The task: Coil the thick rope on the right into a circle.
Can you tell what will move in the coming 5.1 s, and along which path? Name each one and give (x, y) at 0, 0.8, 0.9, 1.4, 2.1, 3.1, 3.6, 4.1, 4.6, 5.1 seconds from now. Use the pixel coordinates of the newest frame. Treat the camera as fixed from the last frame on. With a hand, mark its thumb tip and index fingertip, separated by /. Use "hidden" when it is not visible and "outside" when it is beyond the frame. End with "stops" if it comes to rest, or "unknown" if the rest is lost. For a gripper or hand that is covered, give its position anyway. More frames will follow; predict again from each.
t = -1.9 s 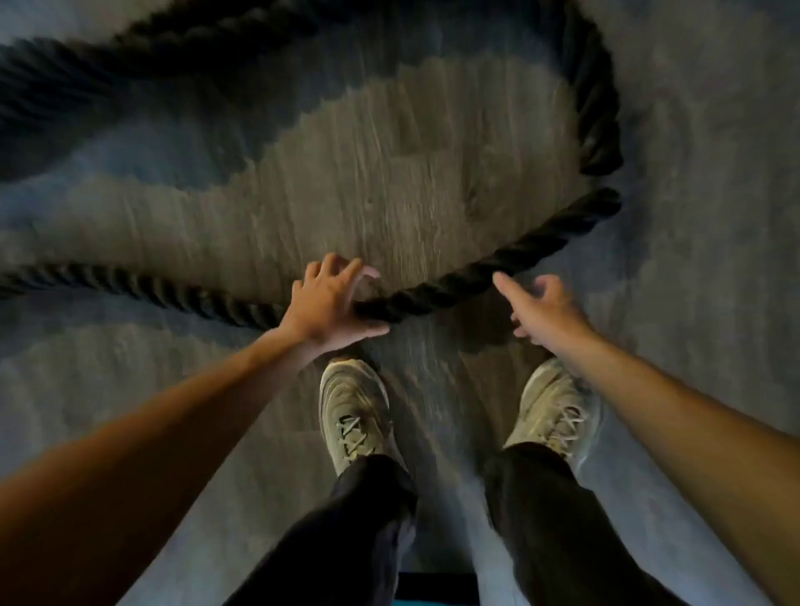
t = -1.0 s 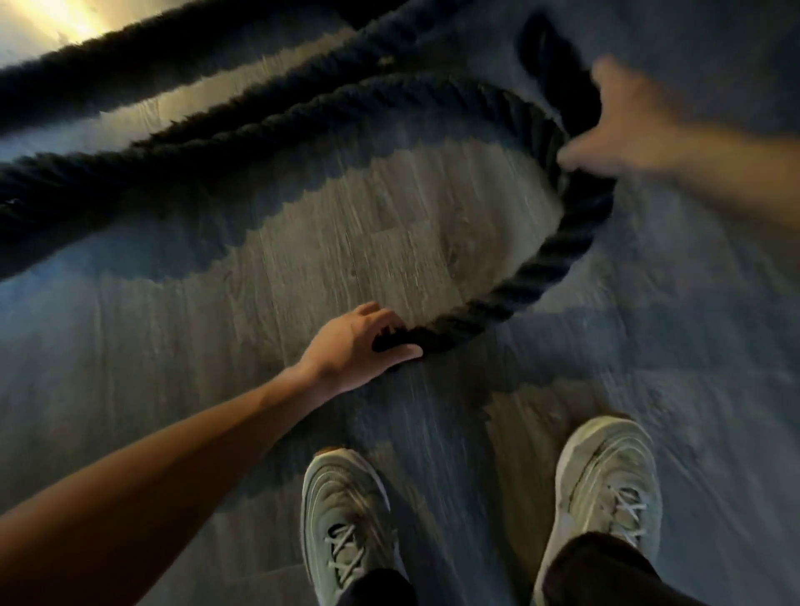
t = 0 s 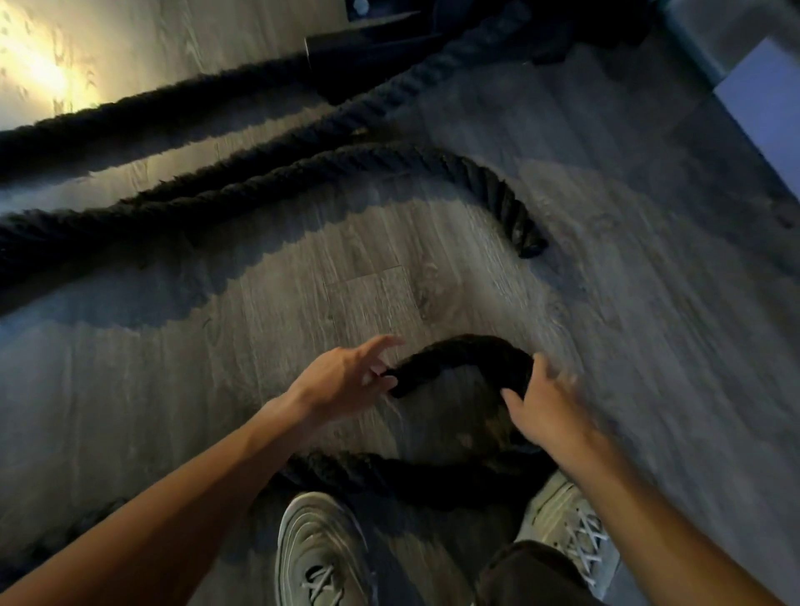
thick black rope: (481, 406) (415, 363) (399, 360) (379, 348) (386, 353) (398, 332) (395, 343) (420, 348) (410, 351) (439, 366)
left hand: (391, 383)/(405, 340) (397, 402)/(373, 360) (403, 393)/(359, 361) (419, 363)/(365, 351) (326, 359)/(358, 331) (397, 369)/(370, 353) (362, 394)/(377, 353) (363, 391)/(363, 354) (434, 410)/(404, 385) (327, 380)/(390, 345)
right hand: (507, 394)/(529, 359) (447, 328)/(449, 303) (456, 343)/(454, 329) (420, 341)/(410, 312) (412, 360)/(404, 344) (425, 320)/(469, 296) (408, 323)/(441, 252) (420, 317)/(406, 242) (438, 338)/(479, 273) (433, 321)/(383, 256)

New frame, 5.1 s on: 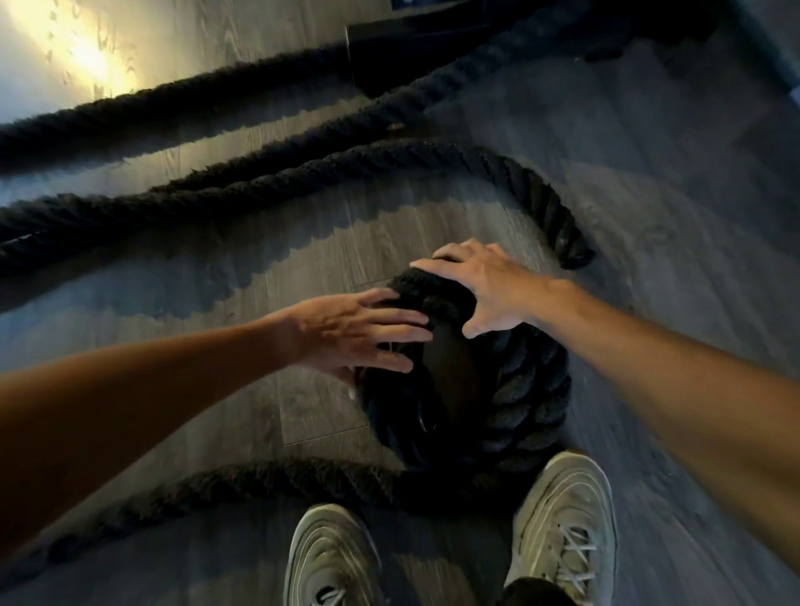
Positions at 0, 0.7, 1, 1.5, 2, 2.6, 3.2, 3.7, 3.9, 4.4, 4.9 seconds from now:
thick black rope: (469, 381) (432, 338) (413, 338) (429, 352) (412, 293) (408, 316) (394, 315) (397, 320) (399, 324) (399, 326) (378, 327)
left hand: (349, 386)/(418, 355) (404, 434)/(428, 338) (423, 435)/(432, 332) (317, 382)/(391, 342) (379, 392)/(396, 305) (395, 403)/(401, 336) (381, 369)/(360, 340) (426, 376)/(397, 342) (389, 400)/(387, 347) (368, 290)/(344, 262) (362, 293)/(325, 302)
right hand: (465, 331)/(416, 259) (472, 350)/(529, 303) (465, 330)/(506, 275) (469, 308)/(471, 254) (458, 336)/(501, 292) (453, 331)/(506, 286) (453, 294)/(483, 249) (464, 320)/(490, 284) (464, 322)/(490, 287) (461, 324)/(488, 287) (440, 324)/(460, 270)

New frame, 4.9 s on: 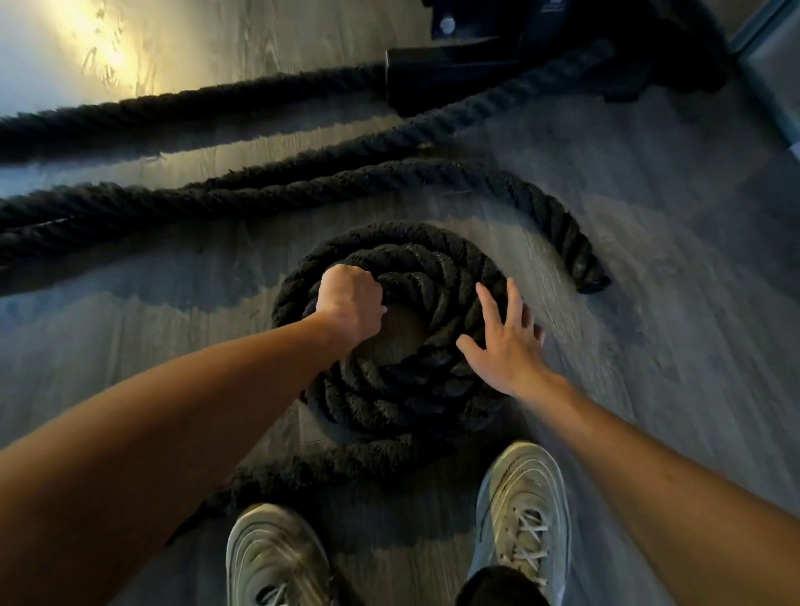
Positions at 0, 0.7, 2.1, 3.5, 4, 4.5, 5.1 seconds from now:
thick black rope: (400, 335) (390, 346) (382, 322) (382, 332) (380, 321) (381, 321) (373, 317)
left hand: (388, 301)/(351, 306) (346, 328)/(324, 327) (285, 339)/(245, 302) (266, 300)/(245, 284) (286, 365)/(239, 327) (267, 304)/(246, 279) (258, 340)/(255, 341)
right hand: (461, 336)/(482, 286) (408, 360)/(472, 317) (479, 311)/(498, 281) (469, 391)/(512, 370) (486, 292)/(504, 273) (456, 384)/(509, 357) (474, 325)/(506, 316)

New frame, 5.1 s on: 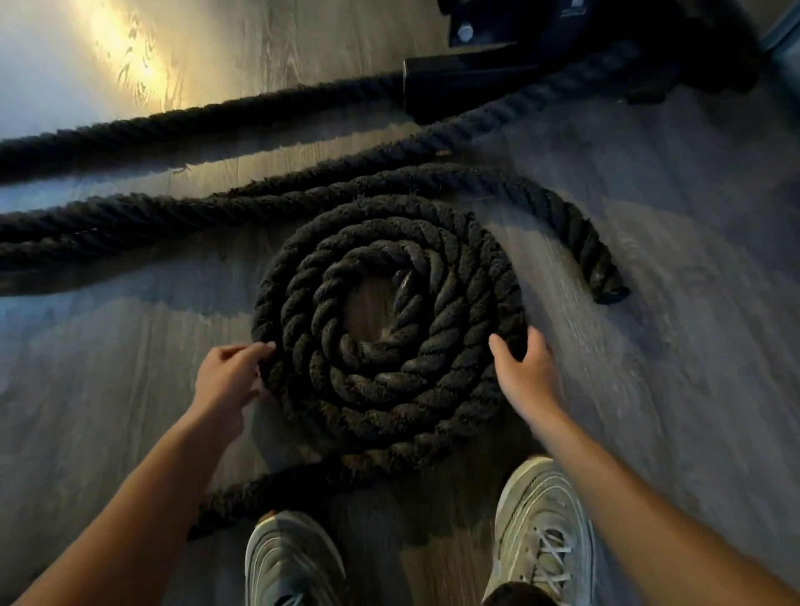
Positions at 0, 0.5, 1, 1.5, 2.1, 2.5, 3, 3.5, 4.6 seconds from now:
thick black rope: (390, 325) (388, 318) (391, 326) (397, 323) (397, 316) (396, 319) (394, 313) (401, 316) (416, 320)
left hand: (278, 347)/(274, 348) (281, 341)/(250, 315) (274, 328)/(255, 306) (303, 377)/(262, 346) (280, 324)/(247, 299) (303, 368)/(254, 344) (284, 335)/(233, 302) (304, 348)/(249, 337) (289, 304)/(257, 296)
right hand: (493, 334)/(525, 325) (485, 348)/(526, 320) (471, 401)/(522, 371) (510, 329)/(537, 297) (493, 379)/(536, 343) (514, 319)/(537, 303) (482, 380)/(536, 351) (518, 338)/(555, 323) (522, 392)/(552, 379)

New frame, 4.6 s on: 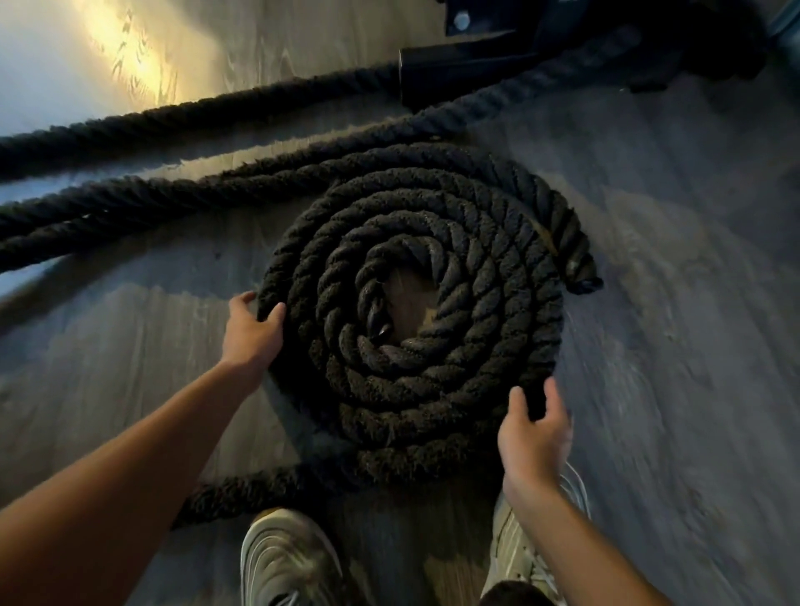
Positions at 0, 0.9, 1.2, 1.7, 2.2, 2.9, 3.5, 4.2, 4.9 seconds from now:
thick black rope: (412, 315) (403, 311) (405, 311) (399, 313) (394, 309) (390, 312) (386, 317) (378, 316) (376, 314)
left hand: (284, 300)/(252, 292) (279, 318)/(249, 300) (295, 356)/(248, 328) (267, 322)/(251, 324) (284, 369)/(237, 343) (250, 341)/(222, 306) (260, 351)/(222, 328) (292, 390)/(230, 349) (267, 358)/(244, 312)
right hand: (521, 388)/(552, 375) (499, 390)/(552, 371) (535, 334)/(567, 315) (499, 360)/(551, 333) (487, 315)/(557, 292) (466, 365)/(529, 338) (478, 356)/(525, 325) (506, 305)/(526, 271) (460, 351)/(500, 308)

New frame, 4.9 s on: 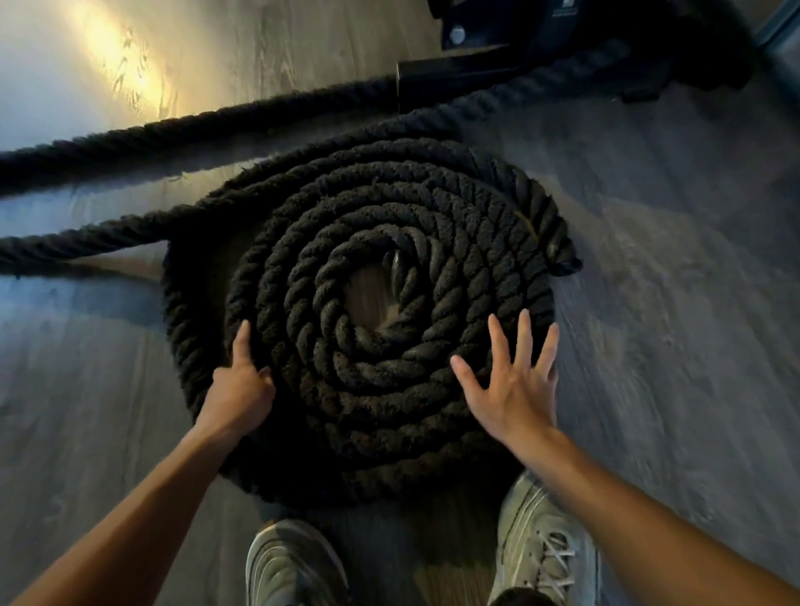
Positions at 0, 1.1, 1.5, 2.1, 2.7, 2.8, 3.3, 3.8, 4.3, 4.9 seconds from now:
thick black rope: (378, 322) (391, 324) (399, 318) (418, 317) (415, 316) (413, 317) (418, 325) (418, 325) (410, 321) (419, 330)
thick black rope: (269, 191) (269, 191) (269, 191) (269, 191) (200, 249) (195, 261) (225, 435) (243, 381) (166, 416) (160, 343)
left hand: (270, 368)/(246, 323) (394, 347)/(383, 320) (416, 349)/(390, 324) (376, 303)/(365, 281) (246, 256)/(195, 262) (250, 253)/(213, 284) (291, 390)/(281, 442) (304, 320)/(275, 293) (180, 360)/(141, 349) (409, 361)/(409, 324)
right hand: (461, 359)/(500, 315) (490, 353)/(531, 321) (500, 337)/(538, 300) (521, 326)/(553, 289) (533, 333)/(553, 300) (513, 329)/(524, 296) (309, 265)/(326, 302) (227, 559)/(242, 543) (367, 387)/(368, 347) (485, 372)/(517, 338)

